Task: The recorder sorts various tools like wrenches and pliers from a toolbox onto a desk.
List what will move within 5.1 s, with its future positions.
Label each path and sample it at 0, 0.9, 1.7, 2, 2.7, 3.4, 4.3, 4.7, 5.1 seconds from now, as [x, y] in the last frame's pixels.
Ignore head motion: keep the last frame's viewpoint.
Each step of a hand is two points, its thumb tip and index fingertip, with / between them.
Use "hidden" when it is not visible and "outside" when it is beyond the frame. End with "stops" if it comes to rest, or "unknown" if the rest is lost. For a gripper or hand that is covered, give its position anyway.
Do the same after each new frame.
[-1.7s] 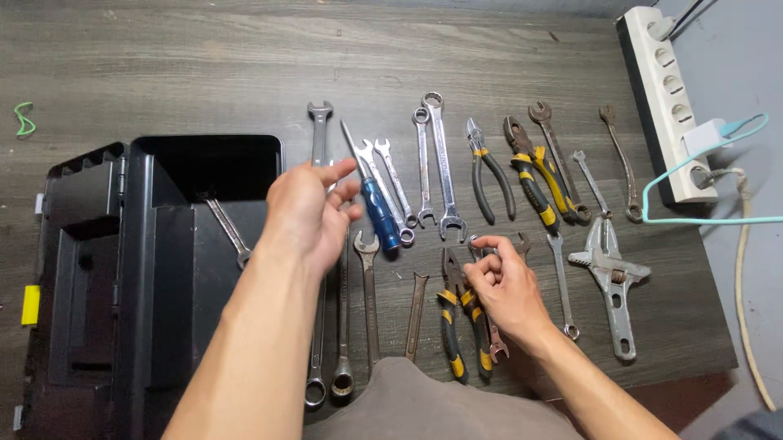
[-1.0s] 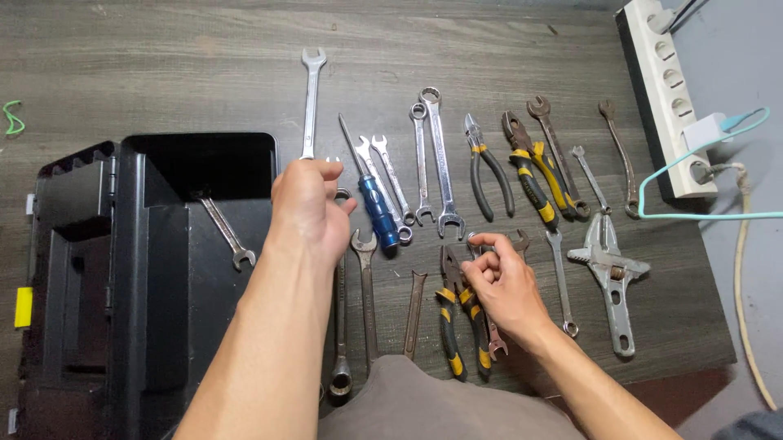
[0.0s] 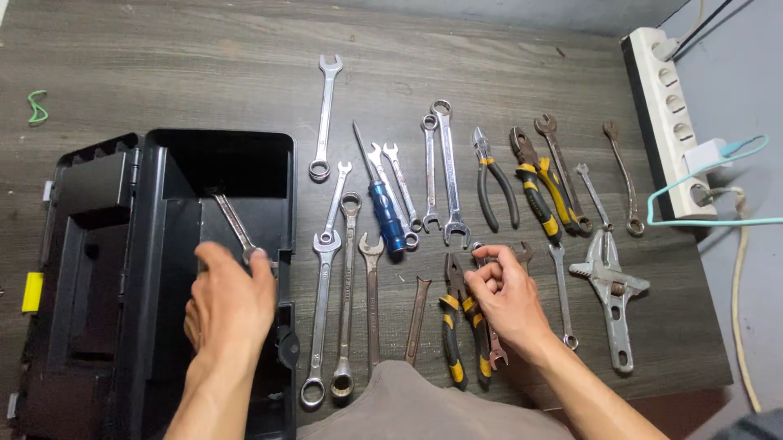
short chrome double open-end wrench: [234, 225] [246, 267] [274, 126] [352, 175] [350, 144] [345, 148] stops
worn black and yellow pliers: [462, 318] [462, 318] [462, 318] [462, 318] [462, 318] [460, 315] [458, 288] [390, 280] [234, 292]
medium silver combination wrench: [493, 335] [493, 335] [493, 335] [493, 335] [493, 335] [493, 335] [493, 335] [493, 335] [485, 306]
left hand: [259, 256]/[225, 261] [274, 285]/[238, 296] [281, 165]/[296, 163] [351, 196]/[366, 198] [361, 194]/[355, 182] [376, 284]/[355, 272] [465, 289]/[406, 266] [423, 280]/[381, 263] [261, 284]/[209, 265]
right hand: [468, 275]/[477, 258] [469, 275]/[474, 254] [468, 276]/[472, 255] [470, 274]/[476, 254] [470, 276]/[473, 257] [463, 287]/[470, 277] [458, 286]/[447, 285] [460, 253]/[456, 278] [477, 306]/[498, 295]

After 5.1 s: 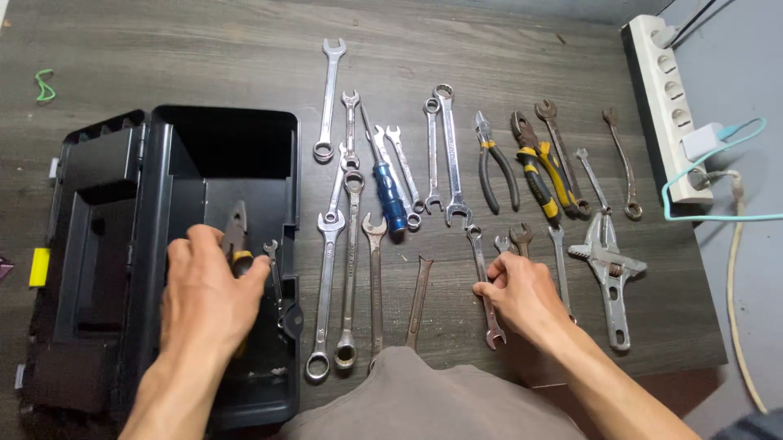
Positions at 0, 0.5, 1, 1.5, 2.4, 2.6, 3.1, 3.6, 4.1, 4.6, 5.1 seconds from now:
worn black and yellow pliers: [239, 263] [252, 254] [241, 293] stops
medium silver combination wrench: [483, 286] [472, 283] [339, 211] [226, 256] hidden hidden hidden [257, 247] stops
small shiny combination wrench: [503, 247] [503, 247] [504, 261] [505, 273] [341, 197] [231, 205] [225, 232] [218, 263] stops
rusty wrench with broken jaw: [418, 303] [418, 303] [418, 303] [418, 303] [418, 303] [418, 303] [415, 299] [424, 287] [301, 194] [251, 245] [246, 248]
rusty double open-end wrench: [522, 242] [522, 242] [522, 242] [522, 242] [522, 242] [522, 242] [522, 242] [522, 242] [522, 242] [520, 272] [472, 272]
left hand: [264, 259]/[213, 239] [270, 271]/[223, 245] [351, 213]/[344, 219] [236, 268]/[219, 264] [351, 204]/[340, 204] [245, 212]/[234, 204] [271, 213]/[249, 198] [379, 238]/[370, 242] [320, 200]/[302, 212] [262, 265]/[240, 260] [308, 171]/[306, 189]
right hand: [475, 287]/[496, 277] [475, 286]/[488, 288] [428, 242]/[408, 241] [503, 277]/[516, 267] [429, 232]/[415, 228] [428, 287]/[422, 280] [406, 294]/[436, 306] [423, 291]/[434, 296] [463, 233]/[457, 234] [513, 264]/[530, 243] [476, 253]/[473, 249]

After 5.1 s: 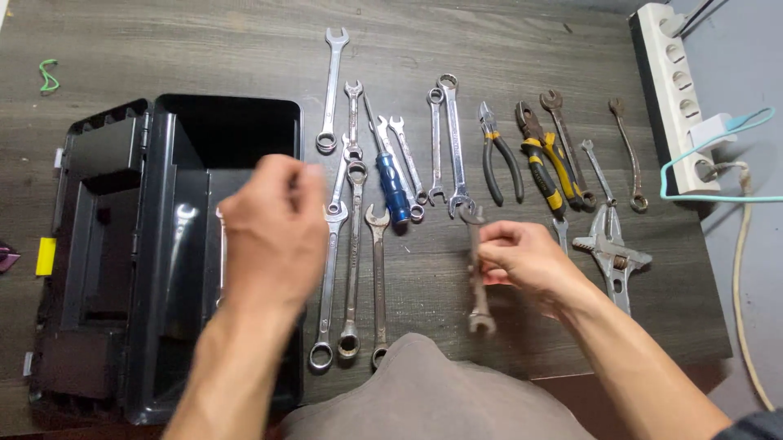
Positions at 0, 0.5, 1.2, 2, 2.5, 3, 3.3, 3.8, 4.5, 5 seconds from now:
rusty double open-end wrench: [476, 269] [339, 196] [249, 237] [230, 325] stops
slim dull gray combination wrench: [563, 237] [563, 237] [565, 255] [409, 242] [240, 212] hidden hidden hidden hidden hidden
large gray adjustable wrench: [613, 263] [613, 263] [613, 263] [613, 263] [606, 257] [559, 266] [459, 238] [278, 155] [257, 229] [247, 247]
left hand: [312, 165]/[310, 183] [350, 204]/[328, 204] [249, 255]/[231, 236] [417, 186]/[417, 225] [248, 227]/[244, 222] [264, 198]/[268, 202] [469, 235]/[417, 220] [326, 170]/[327, 152] [270, 253]/[220, 228] [339, 203]/[334, 200]
right hand: [480, 249]/[477, 245] [460, 244]/[455, 236] [550, 256]/[569, 240] [465, 243]/[442, 228] [581, 279]/[609, 216] [539, 271]/[567, 227] [469, 218]/[459, 211] [413, 253]/[401, 234] [405, 317]/[365, 279] [395, 309]/[374, 285]

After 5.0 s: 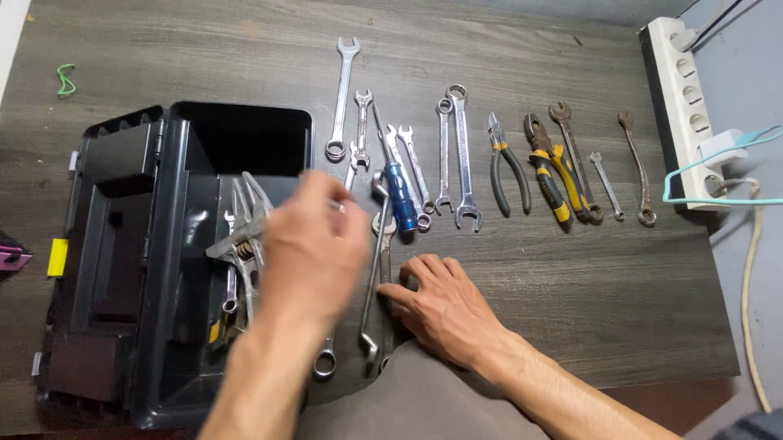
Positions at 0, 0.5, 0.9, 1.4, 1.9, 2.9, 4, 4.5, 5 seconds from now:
long offset double ring wrench: [373, 271] [378, 237] [378, 238] [376, 215] [236, 206] [215, 263] stops
long tarnished combination wrench: [387, 291] [420, 271] [427, 266] [432, 255] [437, 253] [418, 246] [229, 264] stops
large silver combination wrench: [327, 352] [327, 352] [327, 352] [327, 352] [327, 352] [327, 352] [327, 352] [338, 255] [356, 254]
left hand: [348, 207]/[342, 203] [394, 286]/[357, 258] [382, 295]/[355, 272] [383, 232]/[381, 250] [252, 209]/[237, 229] [389, 219]/[355, 213] [279, 217]/[262, 207] [384, 287]/[338, 264] [374, 297]/[351, 283]
right hand: [400, 313]/[380, 289] [425, 292]/[438, 273] [439, 291]/[450, 279] [447, 261]/[452, 273] [439, 265]/[449, 275] [425, 226]/[405, 231] [427, 283]/[423, 272] [426, 291]/[424, 277] [427, 293]/[424, 281]

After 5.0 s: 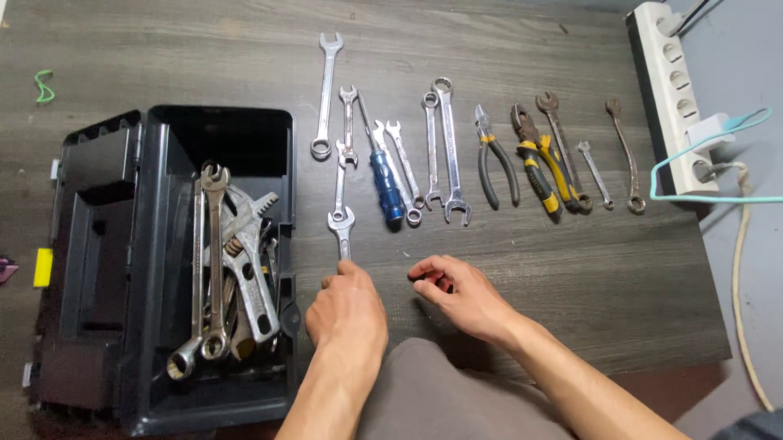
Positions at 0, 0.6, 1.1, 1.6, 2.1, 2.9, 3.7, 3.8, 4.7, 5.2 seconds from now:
large silver combination wrench: [345, 251] [341, 252] [240, 199] [240, 241] [228, 257] stops
gray-handled diagonal cutters: [492, 154] [492, 154] [492, 154] [492, 154] [492, 154] [482, 169] [418, 148] [364, 153] [260, 216] [263, 216]
long chrome combination wrench: [449, 152] [449, 152] [449, 152] [449, 152] [449, 152] [449, 152] [449, 152] [449, 152] [450, 141] [464, 178]
left hand: [366, 293]/[341, 280] [349, 270]/[336, 270] [258, 204]/[248, 208] [249, 252]/[222, 244] [360, 231]/[326, 192] [368, 254]/[341, 232] [432, 162]/[343, 125] [404, 151]/[350, 142] [271, 224]/[252, 214] [301, 186]/[284, 179]
right hand: [418, 286]/[415, 275] [421, 284]/[416, 276] [422, 283]/[417, 277] [477, 200]/[495, 175] [479, 207]/[489, 172] [478, 219]/[503, 214] [446, 220]/[432, 205] [422, 233]/[412, 221] [442, 220]/[449, 191] [463, 222]/[483, 202]

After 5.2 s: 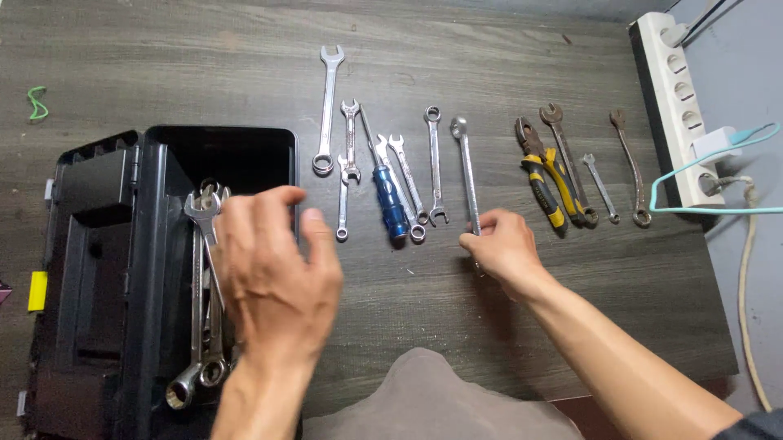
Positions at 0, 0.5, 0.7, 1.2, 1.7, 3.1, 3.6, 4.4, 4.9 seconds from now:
long chrome combination wrench: [471, 196] [329, 210] [230, 193] [244, 239] [248, 213] stops
yellow and black combination pliers: [542, 172] [542, 172] [542, 172] [548, 173] [465, 177] [187, 358] stops
rusty brown combination wrench: [570, 164] [570, 164] [570, 164] [570, 164] [570, 164] [504, 197] [210, 275] [208, 226] [209, 302]
tiny silver combination wrench: [601, 187] [601, 187] [601, 187] [601, 187] [601, 187] [601, 187] [601, 187] [593, 190] [478, 189]
left hand: [309, 212]/[291, 203] [358, 185]/[345, 193] [246, 194]/[233, 212] [249, 257]/[223, 246] [384, 186]/[340, 182] [294, 234]/[263, 233] [234, 235]/[219, 254] [224, 245]/[186, 227] [389, 206]/[369, 206]
right hand: [468, 240]/[490, 219] [408, 292]/[390, 281] [511, 200]/[528, 180] [539, 218]/[551, 208] [488, 235]/[458, 217] [494, 246]/[480, 228] [461, 254]/[461, 232] [585, 223]/[605, 206] [497, 216]/[486, 205]

